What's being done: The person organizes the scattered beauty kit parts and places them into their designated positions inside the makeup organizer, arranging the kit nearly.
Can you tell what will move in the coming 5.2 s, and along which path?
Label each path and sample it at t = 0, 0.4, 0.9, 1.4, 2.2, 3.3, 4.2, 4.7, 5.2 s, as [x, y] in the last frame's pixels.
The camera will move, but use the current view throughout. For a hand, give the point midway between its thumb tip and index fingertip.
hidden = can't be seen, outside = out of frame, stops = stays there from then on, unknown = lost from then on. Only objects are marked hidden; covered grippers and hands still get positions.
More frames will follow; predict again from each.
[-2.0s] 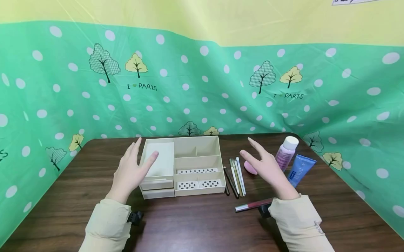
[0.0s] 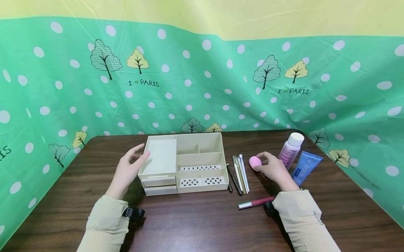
pink makeup sponge: [255, 162] [255, 161] [251, 155] [241, 151] [226, 155] [205, 167] [191, 177] [189, 181] [192, 181]
right hand: [263, 163] [264, 160] [259, 154] [250, 150] [234, 155] [211, 168] [199, 179] [196, 181] [199, 178]

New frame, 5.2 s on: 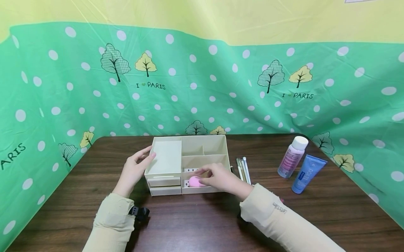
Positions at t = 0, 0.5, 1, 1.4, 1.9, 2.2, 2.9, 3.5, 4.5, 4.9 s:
red lip gloss with silver cap: [256, 205] [256, 205] [256, 205] [256, 205] [256, 205] [256, 205] [254, 206] [255, 206] [236, 186] [224, 176]
right hand: [203, 179] [217, 168] [233, 170] [244, 182] [251, 195] [255, 201] [259, 207] [260, 211] [244, 189] [232, 179]

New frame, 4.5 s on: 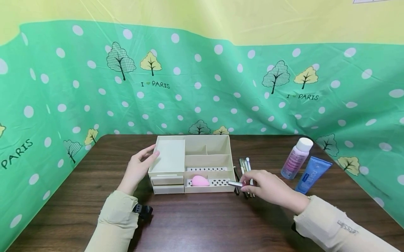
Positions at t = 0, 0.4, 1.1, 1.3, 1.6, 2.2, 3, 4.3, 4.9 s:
red lip gloss with silver cap: [243, 185] [231, 176] [211, 166] [207, 164] [203, 162] [202, 164] [202, 166] hidden hidden
right hand: [247, 189] [235, 179] [217, 171] [212, 169] [206, 166] [205, 167] [207, 170] [214, 157] [234, 155]

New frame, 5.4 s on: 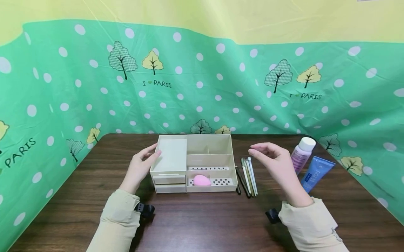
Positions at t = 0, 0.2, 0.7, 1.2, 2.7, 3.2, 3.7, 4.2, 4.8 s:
blue cosmetic tube: [316, 173] [316, 173] [316, 173] [316, 173] hidden hidden [310, 173] [295, 168] [279, 159]
right hand: [258, 149] [267, 147] [295, 144] [323, 149] unknown

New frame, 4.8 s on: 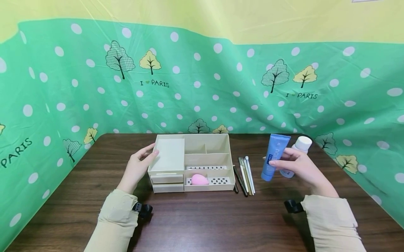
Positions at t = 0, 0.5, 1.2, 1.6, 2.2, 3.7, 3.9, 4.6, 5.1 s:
blue cosmetic tube: [275, 157] [269, 149] [248, 139] [232, 130] [212, 127] [196, 140] stops
right hand: [277, 159] [271, 151] [249, 140] [233, 131] [215, 128] [202, 139] [202, 139] [215, 132] [232, 136]

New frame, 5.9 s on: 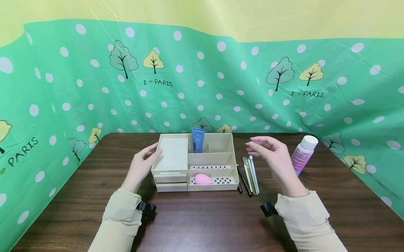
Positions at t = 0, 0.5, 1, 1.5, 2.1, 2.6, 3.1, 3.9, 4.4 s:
right hand: [258, 142] [276, 136] [303, 129] [326, 125] [327, 132] [315, 140] [309, 148] [307, 148] [306, 142]

